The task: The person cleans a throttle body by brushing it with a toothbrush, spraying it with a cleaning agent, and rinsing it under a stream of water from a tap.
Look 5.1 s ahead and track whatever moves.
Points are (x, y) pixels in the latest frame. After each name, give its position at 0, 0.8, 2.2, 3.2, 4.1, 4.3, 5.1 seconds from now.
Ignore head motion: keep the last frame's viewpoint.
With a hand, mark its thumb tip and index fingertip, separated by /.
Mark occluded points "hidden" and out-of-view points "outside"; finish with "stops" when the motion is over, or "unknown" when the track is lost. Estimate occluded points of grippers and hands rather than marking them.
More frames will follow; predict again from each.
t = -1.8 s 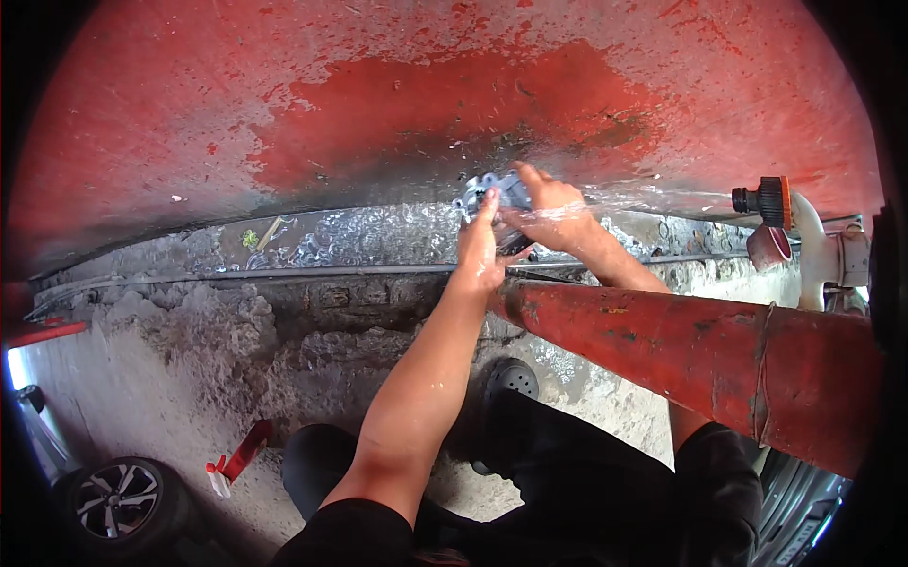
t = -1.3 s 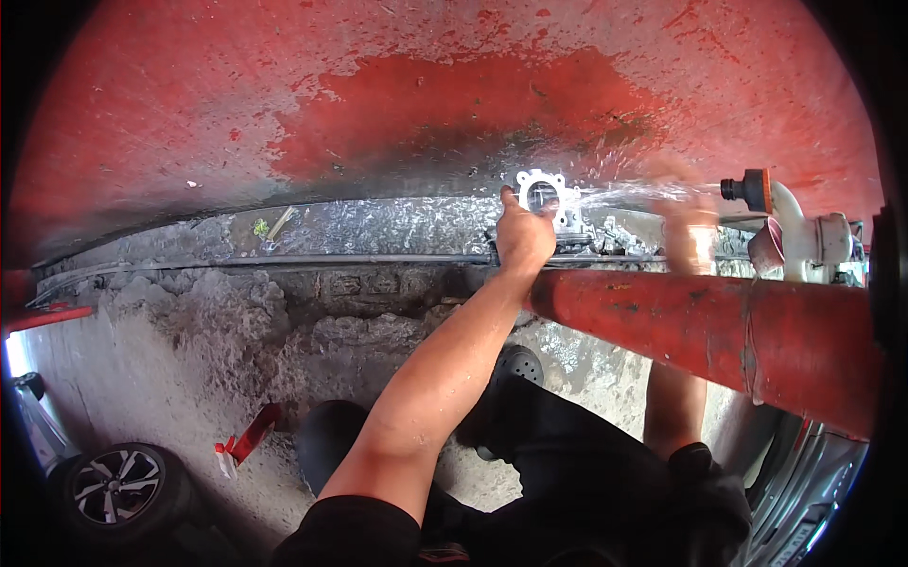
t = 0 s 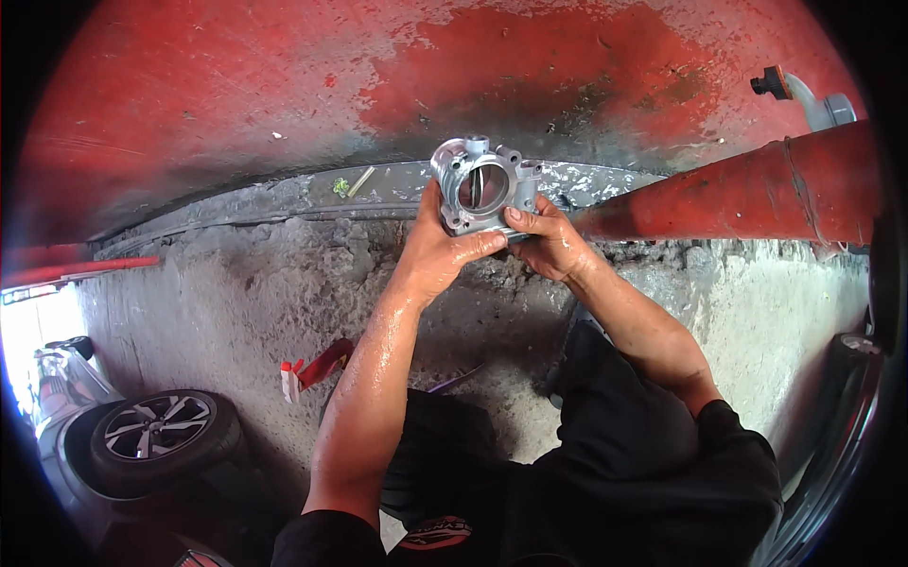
silver metal throttle body: (485, 186) (483, 193) (494, 148) (373, 73) (293, 112) (338, 113) (414, 161)
left hand: (497, 233)/(442, 169) (473, 199)/(478, 207) (450, 126)/(435, 141) (377, 143)/(239, 59) (281, 154)/(128, 96) (322, 146)/(195, 65) (384, 181)/(361, 131)
right hand: (509, 209)/(493, 186) (508, 202)/(502, 195) (505, 185)/(528, 131) outside/(382, 63) (439, 4)/(299, 102) (445, 36)/(320, 123) (464, 207)/(491, 101)

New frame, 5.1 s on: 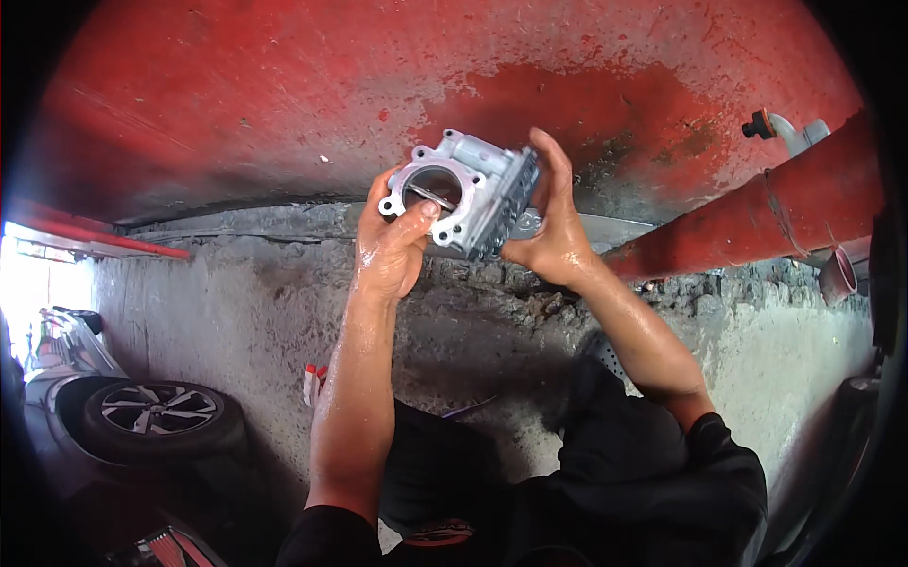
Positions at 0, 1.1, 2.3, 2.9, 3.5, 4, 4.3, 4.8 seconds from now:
silver metal throttle body: (461, 194) (568, 253) (569, 263) (572, 288) (564, 279) (568, 266) (566, 250) (566, 236)
purple toothbrush: (468, 408) (471, 409) (502, 313) (490, 312) (459, 389) stops
red spray bottle with white trigger head: (315, 381) (315, 381) (315, 381) (315, 381) (315, 381) (340, 374) (339, 362) (493, 304)
left hand: (436, 207)/(417, 164) (456, 403)/(454, 406) (491, 336)/(487, 315) (484, 329)/(487, 320) (370, 353)/(355, 322) (335, 380)/(320, 364) (326, 334)/(320, 312) (527, 303)/(514, 271)
right hand: (497, 239)/(527, 150) (604, 202)/(546, 188) (611, 222)/(574, 206) (602, 241)/(566, 240) (595, 242)/(568, 246) (601, 235)/(567, 237) (606, 212)/(574, 214) (603, 199)/(571, 189)

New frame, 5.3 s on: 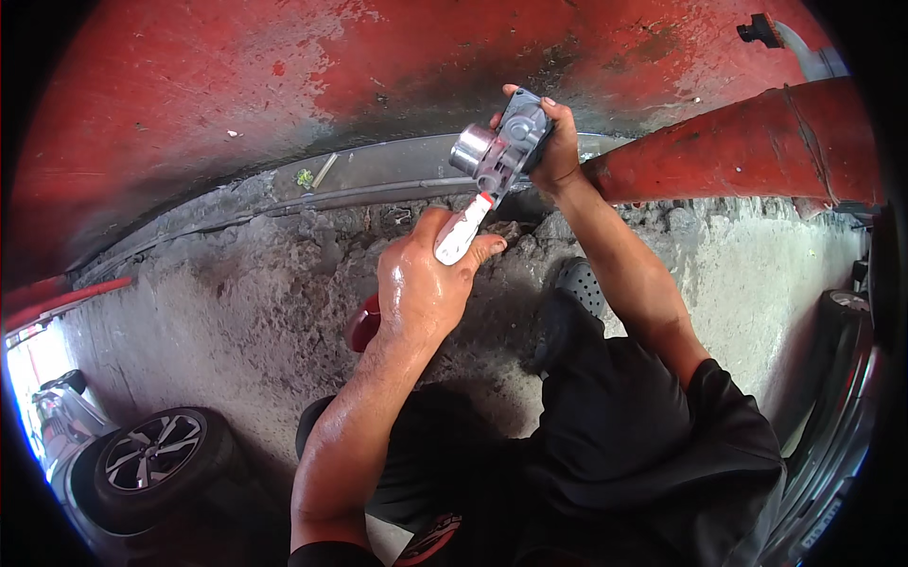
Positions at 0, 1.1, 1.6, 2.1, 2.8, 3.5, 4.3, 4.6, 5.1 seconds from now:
silver metal throttle body: (504, 145) (518, 157) (510, 162) (542, 140) (510, 201) (403, 184) (435, 182) (450, 173) (495, 173)
red spray bottle with white trigger head: (418, 276) (406, 255) (366, 246) (311, 396) (407, 446) (383, 434) (377, 463) (345, 428) (337, 410)
left hand: (502, 246)/(461, 230) (482, 222)/(453, 205) (438, 218)/(408, 202) (438, 349)/(393, 298) (516, 375)/(462, 344) (420, 358)/(373, 343) (429, 343)/(371, 337) (371, 352)/(342, 339) (348, 380)/(330, 375)
right hand: (547, 100)/(505, 92) (548, 111)/(485, 93) (527, 93)/(448, 108) (523, 54)/(441, 103) (479, 123)/(418, 191) (472, 133)/(437, 141) (486, 127)/(447, 131) (499, 121)/(447, 127) (492, 141)/(445, 163)

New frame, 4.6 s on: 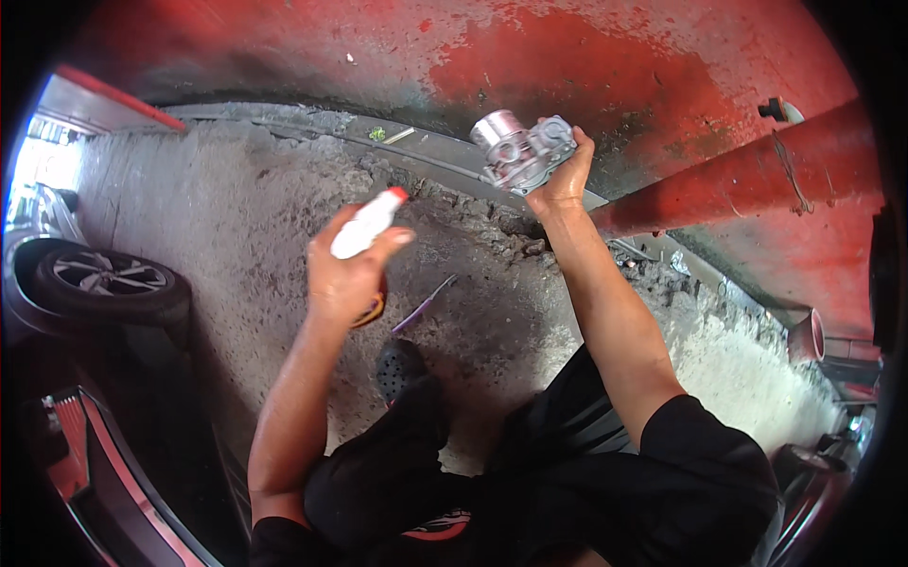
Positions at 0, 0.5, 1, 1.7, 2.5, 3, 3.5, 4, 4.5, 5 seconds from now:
silver metal throttle body: (524, 152) (557, 166) (575, 157) (571, 148) (572, 144) (568, 150) (572, 150) (566, 141) stops
purple toothbrush: (423, 303) (423, 303) (423, 303) (431, 296) (521, 239) (523, 217) (508, 228) (517, 196) (514, 184) (518, 245)
red spray bottle with white trigger head: (366, 255) (323, 302) (320, 305) (327, 301) stops
left hand: (402, 240)/(380, 222) (339, 297)/(324, 286) (348, 308)/(325, 293) (419, 307)/(416, 303) (523, 228)/(518, 251) (516, 229)/(503, 243) (519, 215)/(512, 247) (513, 201)/(504, 217) (520, 202)/(497, 210) (531, 224)/(519, 250)
right hand: (576, 130)/(537, 119) (565, 142)/(524, 142) (576, 136)/(537, 136) (610, 136)/(556, 119) (618, 135)/(564, 120) (614, 140)/(559, 125) (611, 143)/(558, 128) (595, 150)/(547, 143) (616, 140)/(565, 124) (608, 137)/(559, 126)

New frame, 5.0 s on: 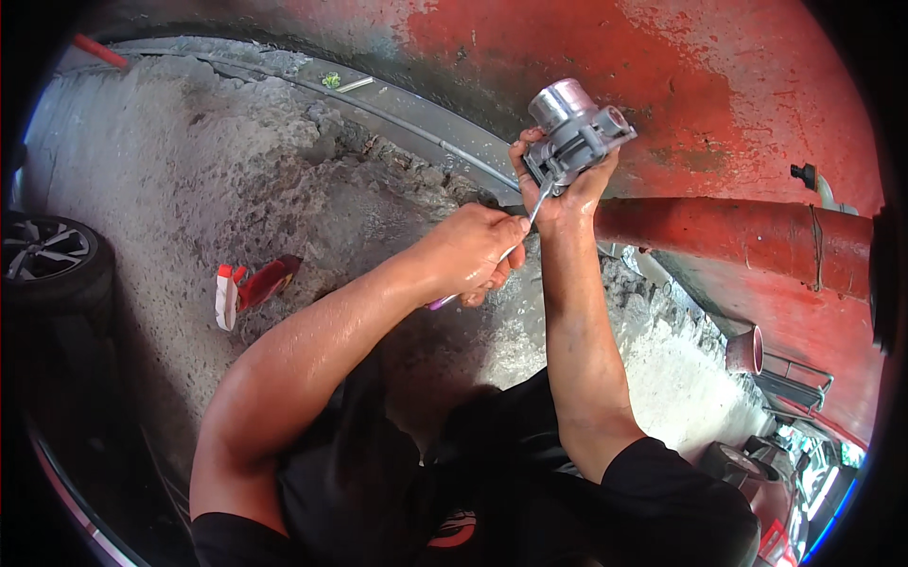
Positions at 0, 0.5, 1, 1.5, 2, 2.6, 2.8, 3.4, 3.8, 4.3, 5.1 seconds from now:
silver metal throttle body: (576, 133) (586, 138) (590, 141) (582, 132) (589, 134) (575, 135) (568, 127) (594, 148) (583, 180) (568, 203) (528, 222)
purple toothbrush: (508, 251) (516, 218) (520, 260) (524, 225) (504, 217) (494, 208) (501, 159) (514, 203) (510, 198) (507, 151) (481, 159)
left hand: (520, 222)/(500, 249) (522, 211)/(497, 244) (536, 221)/(530, 260) (525, 218)/(514, 256) (503, 229)/(488, 256) (490, 211)/(475, 230) (507, 186)/(500, 215) (508, 221)/(495, 250) (503, 197)/(480, 221) (490, 172)/(467, 196) (456, 201)/(449, 202)
right hand: (621, 139)/(568, 112) (625, 152)/(577, 120) (621, 144)/(569, 112) (609, 149)/(562, 115) (610, 148)/(568, 117) (596, 150)/(557, 119) (598, 147)/(561, 112) (607, 136)/(570, 107) (602, 144)/(552, 105) (608, 145)/(531, 120) (573, 151)/(497, 139)

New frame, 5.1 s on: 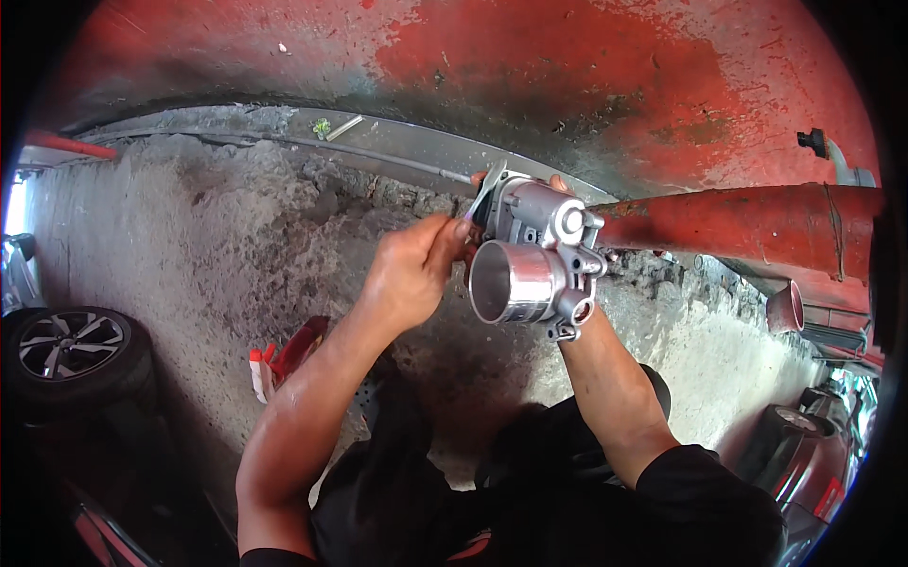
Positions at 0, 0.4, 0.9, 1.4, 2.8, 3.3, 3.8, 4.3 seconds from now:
silver metal throttle body: (536, 255) (530, 272) (532, 272) (523, 270) (524, 266) (518, 271) (514, 271) (523, 284)
purple toothbrush: (471, 211) (447, 233) (446, 241) (442, 224) (458, 287) (454, 245) (451, 238) (467, 264)
left hand: (459, 251)/(453, 252) (426, 224)/(417, 219) (424, 232)/(422, 228) (424, 248)/(419, 248) (451, 281)/(442, 296) (437, 248)/(412, 249) (433, 245)/(409, 253) (452, 263)/(443, 277)
right hand: (569, 170)/(489, 175) (537, 185)/(471, 207) (537, 194)/(477, 211) (537, 194)/(478, 210) (534, 198)/(473, 215) (536, 197)/(480, 212) (530, 198)/(475, 211) (536, 209)/(471, 217)

